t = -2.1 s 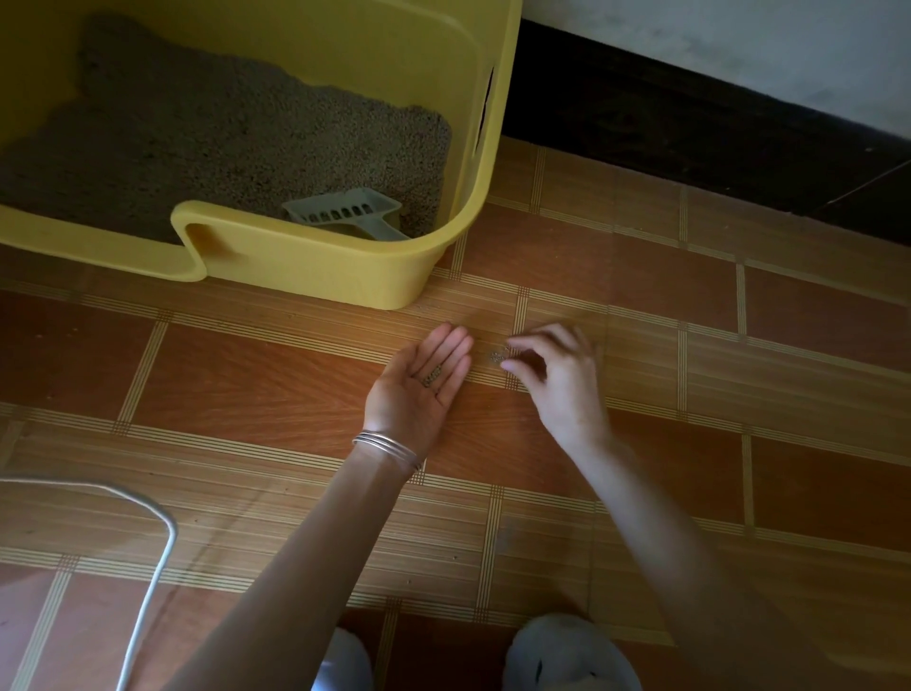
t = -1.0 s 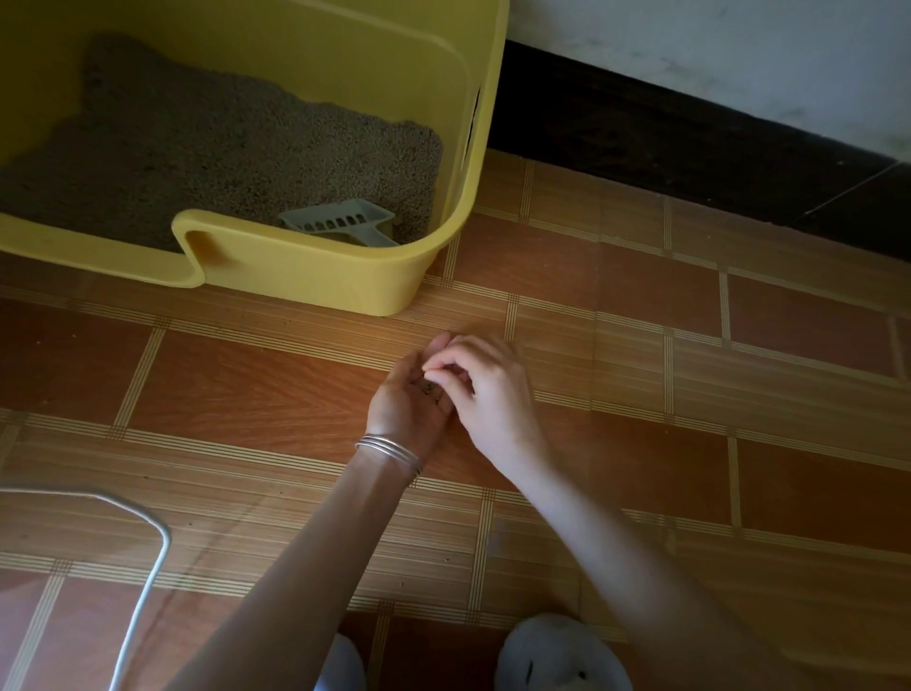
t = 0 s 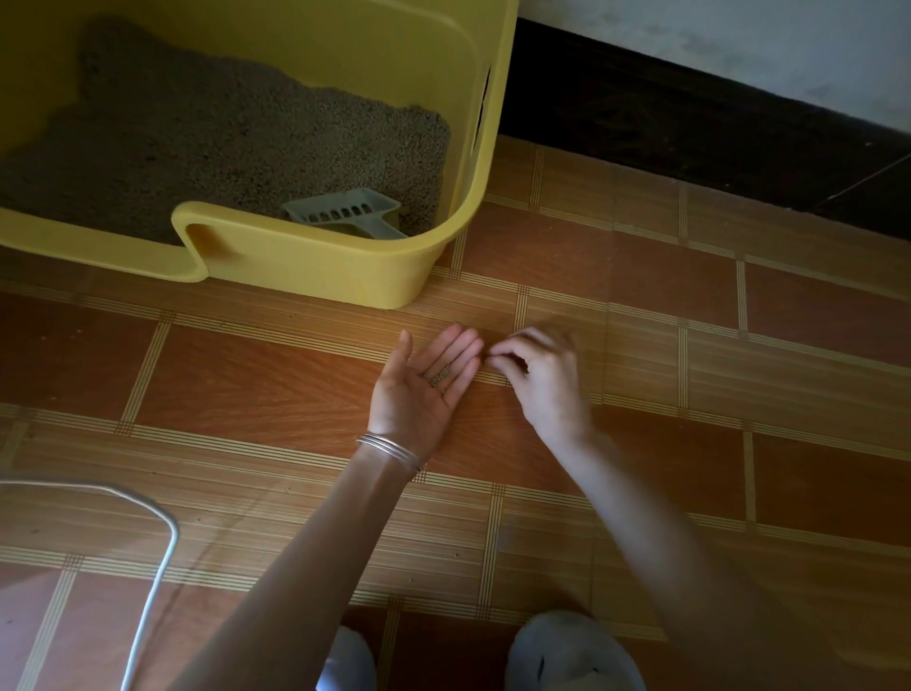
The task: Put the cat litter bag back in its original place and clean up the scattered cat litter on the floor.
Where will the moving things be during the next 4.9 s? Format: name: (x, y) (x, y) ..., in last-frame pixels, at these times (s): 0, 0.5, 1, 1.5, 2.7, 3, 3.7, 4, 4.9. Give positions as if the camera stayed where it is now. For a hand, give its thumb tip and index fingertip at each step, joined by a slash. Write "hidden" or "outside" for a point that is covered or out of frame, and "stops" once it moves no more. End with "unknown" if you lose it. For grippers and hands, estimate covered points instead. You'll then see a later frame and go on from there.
left hand: (410, 332)/(464, 334) (411, 334)/(463, 333) (421, 335)/(466, 336) (421, 332)/(466, 332) (408, 336)/(447, 324) stops
right hand: (488, 359)/(492, 354) (496, 359)/(510, 341) (494, 362)/(499, 358) (483, 354)/(484, 356) (521, 359)/(525, 349) (515, 368)/(519, 360) (497, 349)/(489, 355) (484, 373)/(495, 356) (443, 345)/(435, 346)

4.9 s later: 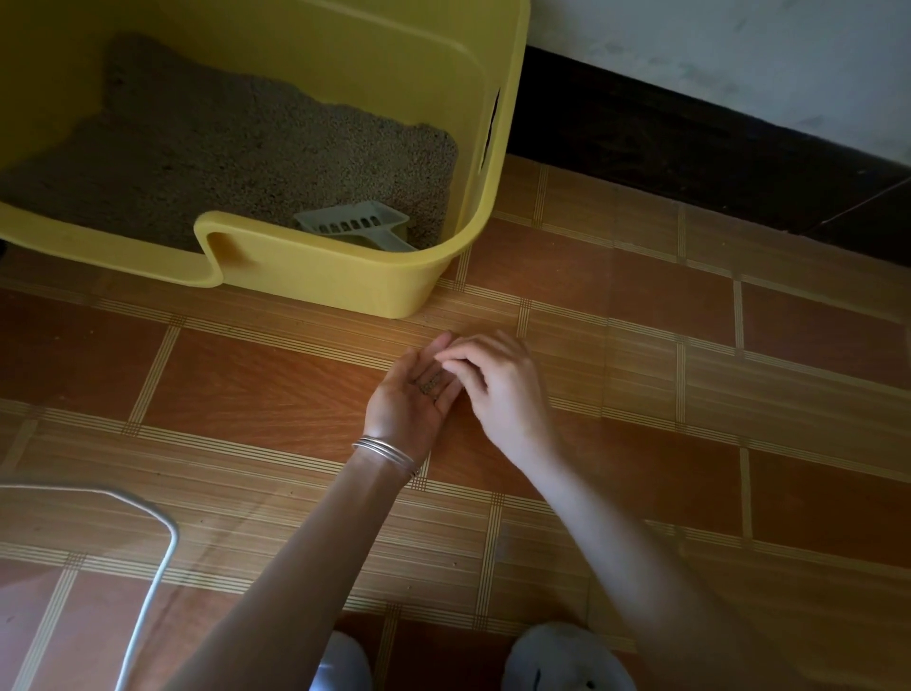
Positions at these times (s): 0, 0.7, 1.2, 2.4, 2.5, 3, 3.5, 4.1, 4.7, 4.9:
right hand: (447, 354)/(439, 356) (497, 368)/(502, 364) (485, 378)/(497, 360) (475, 347)/(466, 344) (498, 345)/(490, 339) (495, 372)/(503, 358) (489, 360)/(495, 362) (431, 359)/(437, 358) (501, 361)/(507, 357) (483, 367)/(490, 359)

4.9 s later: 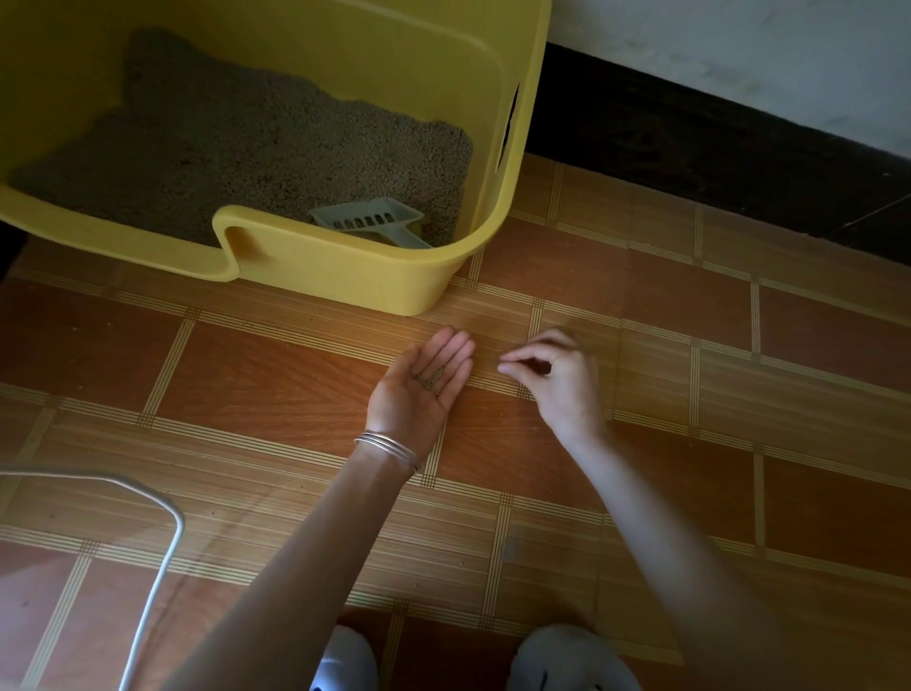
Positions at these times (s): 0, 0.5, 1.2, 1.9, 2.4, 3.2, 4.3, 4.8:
handful of grey cat litter granules: (433, 378) (435, 378) (433, 380) (416, 374) (414, 375) (474, 372) (404, 398) (395, 402)
left hand: (419, 348)/(458, 337) (421, 347)/(460, 336) (419, 348)/(457, 337) (406, 345)/(442, 329) (402, 343)/(439, 330) (465, 330)/(505, 327) (400, 362)/(444, 353) (389, 368)/(433, 358)
right hand: (495, 366)/(501, 358) (494, 354)/(499, 359) (527, 355)/(526, 335) (507, 366)/(511, 340) (478, 356)/(481, 350) (498, 330)/(481, 320) (514, 355)/(514, 336) (494, 360)/(496, 352)

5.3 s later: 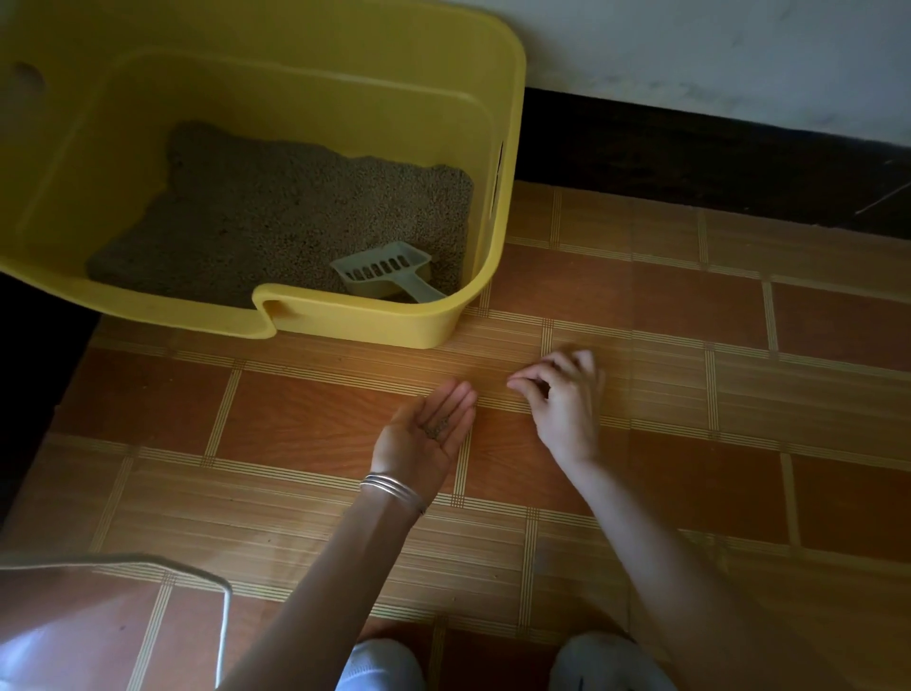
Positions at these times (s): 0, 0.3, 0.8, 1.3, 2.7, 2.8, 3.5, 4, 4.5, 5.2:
handful of grey cat litter granules: (434, 429) (467, 420) (413, 421) (422, 424) (431, 414) (440, 416) (597, 152) hidden hidden hidden
left hand: (426, 400)/(464, 389) (456, 384)/(486, 379) (404, 394)/(440, 378) (411, 396)/(448, 382) (423, 386)/(455, 372) (432, 388)/(465, 376) (567, 52)/(703, 10) unknown
right hand: (507, 378)/(511, 381) (474, 380)/(466, 376) (509, 390)/(512, 372) (497, 393)/(503, 390) (513, 382)/(517, 386) (514, 377)/(516, 383) outside unknown

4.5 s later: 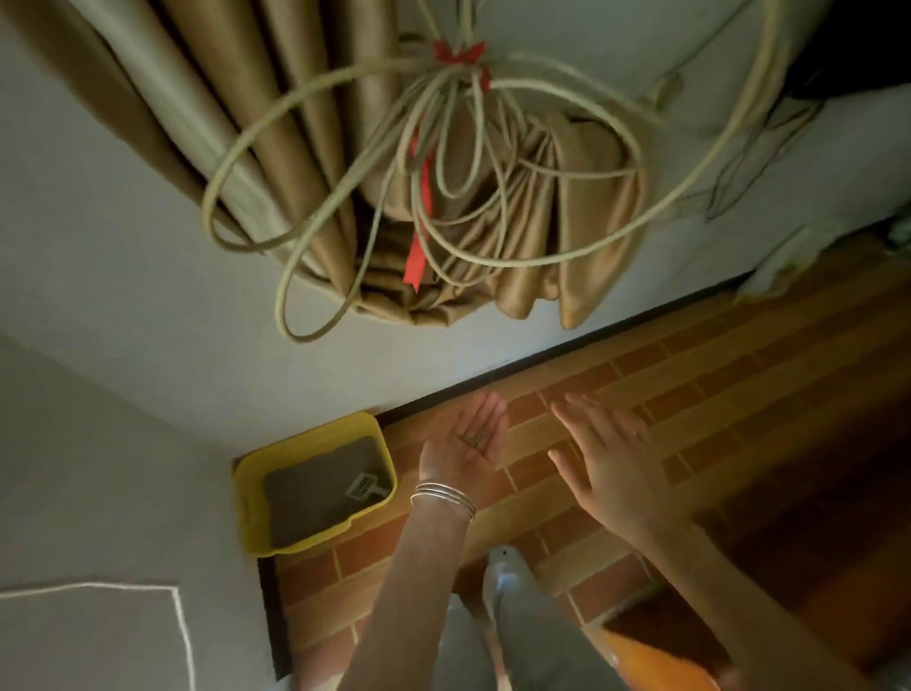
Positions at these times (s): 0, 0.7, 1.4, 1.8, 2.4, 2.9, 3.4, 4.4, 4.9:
handful of grey cat litter granules: (471, 443) (765, 373) outside outside outside outside outside outside outside
left hand: (492, 414)/(499, 366) (766, 346)/(810, 343) outside outside outside outside outside outside outside
right hand: (552, 445)/(559, 409) (879, 409)/(861, 388) outside outside outside outside outside outside outside

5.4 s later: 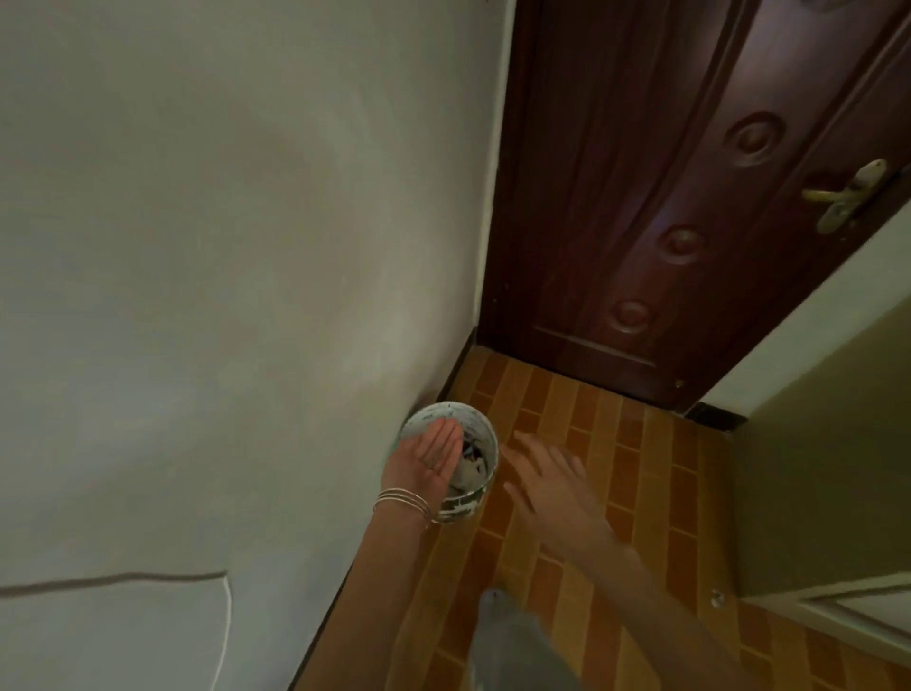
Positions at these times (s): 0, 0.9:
left hand: (431, 444)/(444, 431) (449, 396)/(451, 400)
right hand: (510, 482)/(505, 452) (488, 410)/(482, 394)

